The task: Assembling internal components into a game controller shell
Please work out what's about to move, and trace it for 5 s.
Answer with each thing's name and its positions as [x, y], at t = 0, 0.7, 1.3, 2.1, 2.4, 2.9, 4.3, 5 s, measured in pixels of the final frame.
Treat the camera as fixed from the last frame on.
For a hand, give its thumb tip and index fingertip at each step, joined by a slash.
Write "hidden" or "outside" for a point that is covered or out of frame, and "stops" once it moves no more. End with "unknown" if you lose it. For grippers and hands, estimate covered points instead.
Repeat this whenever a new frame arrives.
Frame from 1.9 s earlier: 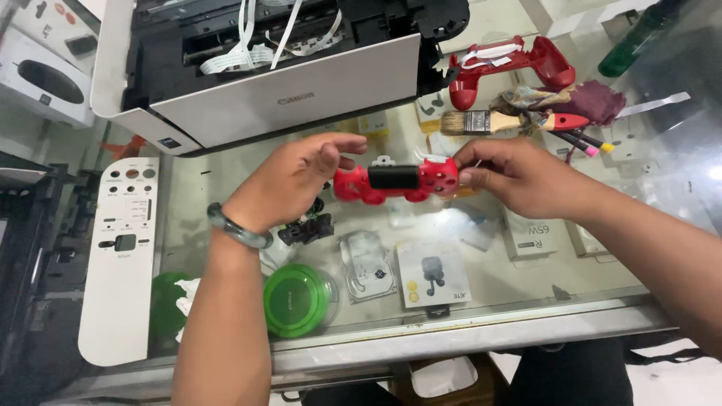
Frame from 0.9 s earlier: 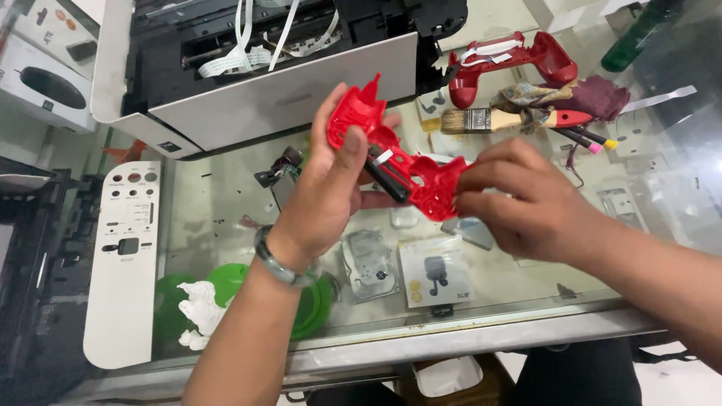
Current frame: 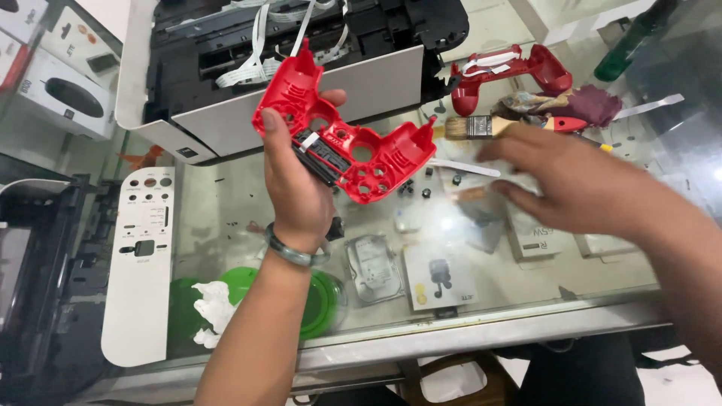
red controller front shell with black touchpad: [338, 135] [430, 191] [471, 176] [492, 171] [495, 155] [481, 173] [445, 159] [479, 193]
left hand: [267, 115]/[309, 81] [371, 162]/[406, 107] [396, 162]/[432, 142] [440, 176]/[449, 159] [437, 171]/[437, 149] [439, 177]/[434, 163] [422, 171]/[415, 149] [455, 192]/[460, 186]
right hand: [498, 189]/[478, 165] [461, 179]/[458, 175] [476, 197]/[462, 184] [476, 201]/[463, 201] [483, 186]/[457, 169] [547, 105]/[524, 93] [485, 176]/[452, 174] [476, 215]/[495, 214]

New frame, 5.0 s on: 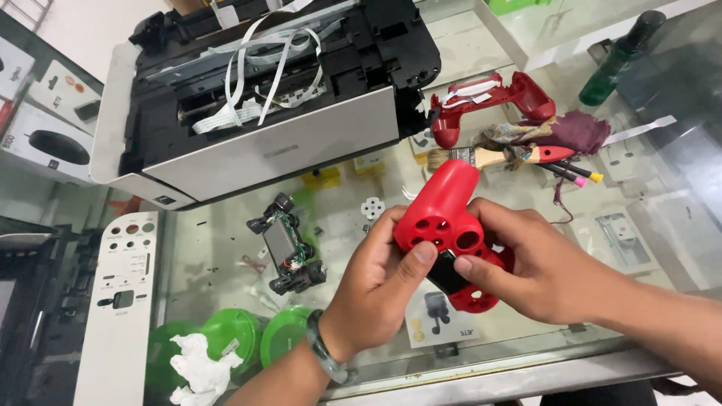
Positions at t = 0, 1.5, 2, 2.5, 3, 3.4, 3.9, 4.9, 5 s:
red controller front shell with black touchpad: [457, 239] [465, 273] [456, 271] [440, 221] [444, 242] [438, 253] [420, 287] [416, 289] [415, 280]
left hand: [426, 245]/[434, 234] [446, 261]/[449, 254] [444, 254]/[450, 240] [424, 238]/[408, 210] [406, 233]/[371, 230] [419, 243]/[378, 187] [422, 252]/[428, 226] [417, 241]/[430, 229] [415, 231]/[431, 227]
right hand: [456, 261]/[477, 258] [454, 299]/[492, 298] [448, 296]/[466, 301] [459, 233]/[471, 192] [488, 247]/[450, 230] [475, 227]/[443, 251] [454, 277]/[470, 285] [443, 283]/[462, 297] [442, 272]/[455, 288]

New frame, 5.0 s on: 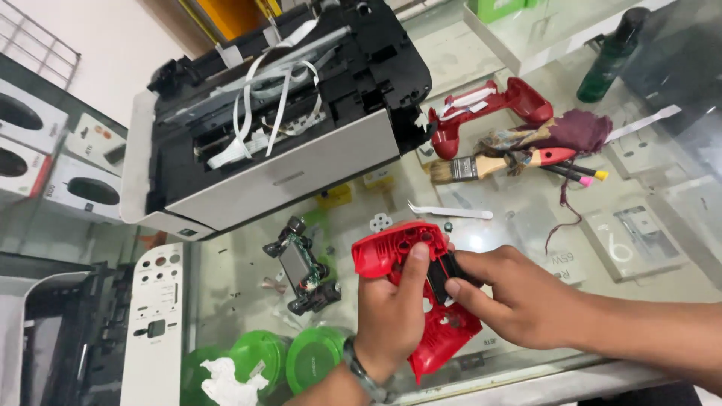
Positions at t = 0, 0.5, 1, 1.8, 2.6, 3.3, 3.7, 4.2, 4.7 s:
red controller front shell with black touchpad: [423, 293] [425, 292] [427, 288] [414, 303] [402, 285] [408, 286] [406, 278] [423, 254] [418, 206]
left hand: [418, 246]/[434, 240] [419, 245]/[434, 237] [412, 234]/[437, 226] [393, 252]/[411, 231] [388, 239]/[399, 215] [398, 232]/[410, 214] [389, 226]/[405, 211] [354, 250]/[385, 187] [380, 231]/[361, 183]
right hand: [450, 284]/[465, 298] [458, 253]/[470, 291] [463, 254]/[430, 240] [457, 257]/[430, 255] [442, 246]/[448, 290] [437, 257]/[454, 290] [437, 260]/[410, 271] [460, 225]/[433, 233] [479, 229]/[444, 198]

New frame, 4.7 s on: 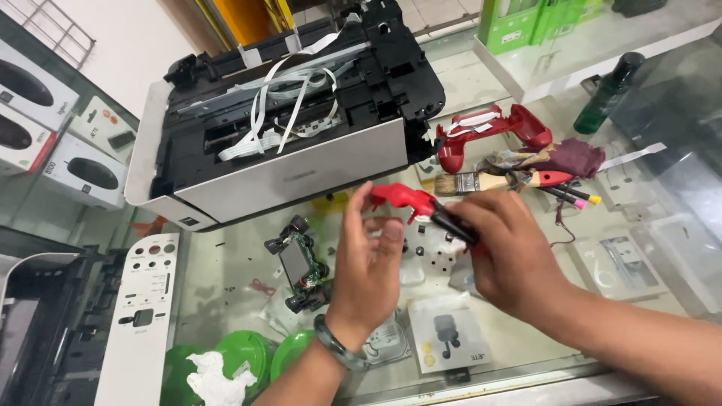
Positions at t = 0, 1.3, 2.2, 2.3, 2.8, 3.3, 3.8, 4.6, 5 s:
red controller front shell with black touchpad: [426, 211] [463, 200] [436, 225] [434, 227] [436, 236] [436, 241] [433, 237] [447, 226] [447, 227]
left hand: [394, 227]/[374, 185] [449, 255]/[420, 219] [446, 271]/[423, 269] [449, 272]/[421, 270] [451, 282]/[429, 281] [462, 293]/[434, 291] [458, 285]/[430, 280] [454, 272]/[427, 269] [447, 266]/[432, 262]
right hand: [483, 238]/[452, 205] [494, 210]/[502, 148] [464, 252]/[439, 244] [465, 258]/[441, 250] [463, 274]/[453, 264] [470, 279]/[456, 268] [466, 269]/[461, 268] [469, 238]/[472, 261] [471, 241]/[477, 266]

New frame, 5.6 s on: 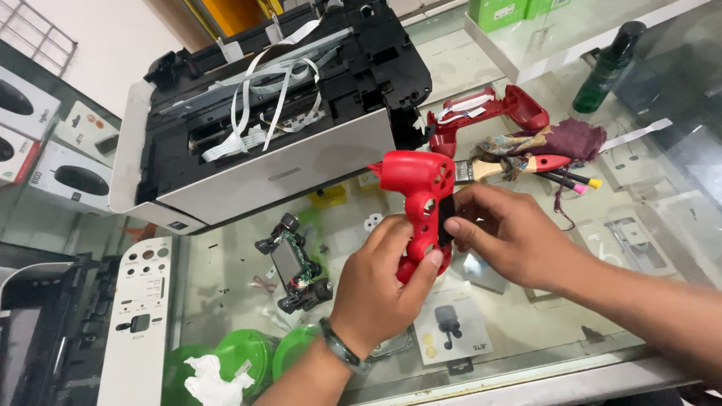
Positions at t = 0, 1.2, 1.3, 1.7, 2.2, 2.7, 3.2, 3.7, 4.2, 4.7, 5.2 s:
red controller front shell with black touchpad: [425, 214] [443, 225] [441, 221] [434, 217] [431, 238] [417, 247] [418, 247] [417, 241] [421, 233] [432, 246] [436, 215]
left hand: [433, 253]/[426, 237] [458, 273]/[438, 263] [458, 266]/[434, 262] [428, 248]/[425, 239] [427, 249]/[419, 228] [418, 246]/[409, 222] [425, 246]/[416, 225] [418, 232]/[405, 206] [410, 229]/[385, 199] [431, 277]/[436, 269] [371, 253]/[364, 237]
right hand: [448, 224]/[452, 222] [468, 258]/[463, 242] [471, 254]/[461, 235] [455, 241]/[468, 236] [458, 274]/[464, 272] [444, 282]/[462, 276] [435, 274]/[478, 266] [444, 249]/[471, 262] [446, 251]/[455, 236] [470, 231]/[455, 188] [477, 207]/[462, 169]

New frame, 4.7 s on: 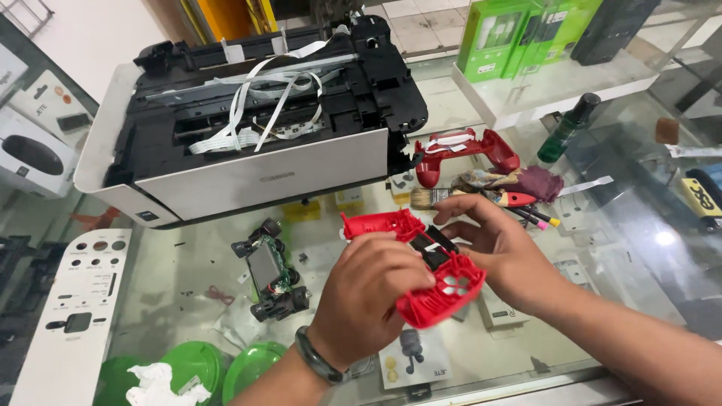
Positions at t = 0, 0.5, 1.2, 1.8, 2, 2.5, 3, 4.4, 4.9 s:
red controller front shell with black touchpad: [420, 262] [423, 235] [408, 261] [412, 264] [410, 269] [408, 270] [410, 272] [400, 270] [402, 281]
left hand: [424, 287]/[429, 280] [362, 263]/[361, 245] [418, 279]/[414, 254] [419, 283]/[418, 241] [418, 285]/[426, 267] [415, 281]/[417, 280] [424, 273]/[422, 239] [409, 257]/[388, 247] [413, 268]/[400, 264]
right hand: [450, 254]/[440, 213] [461, 230]/[449, 196] [441, 255]/[425, 223] [442, 256]/[437, 266] [440, 260]/[434, 267] [434, 253]/[437, 264] [438, 261]/[448, 265] [432, 255]/[428, 243] [432, 265]/[425, 249]

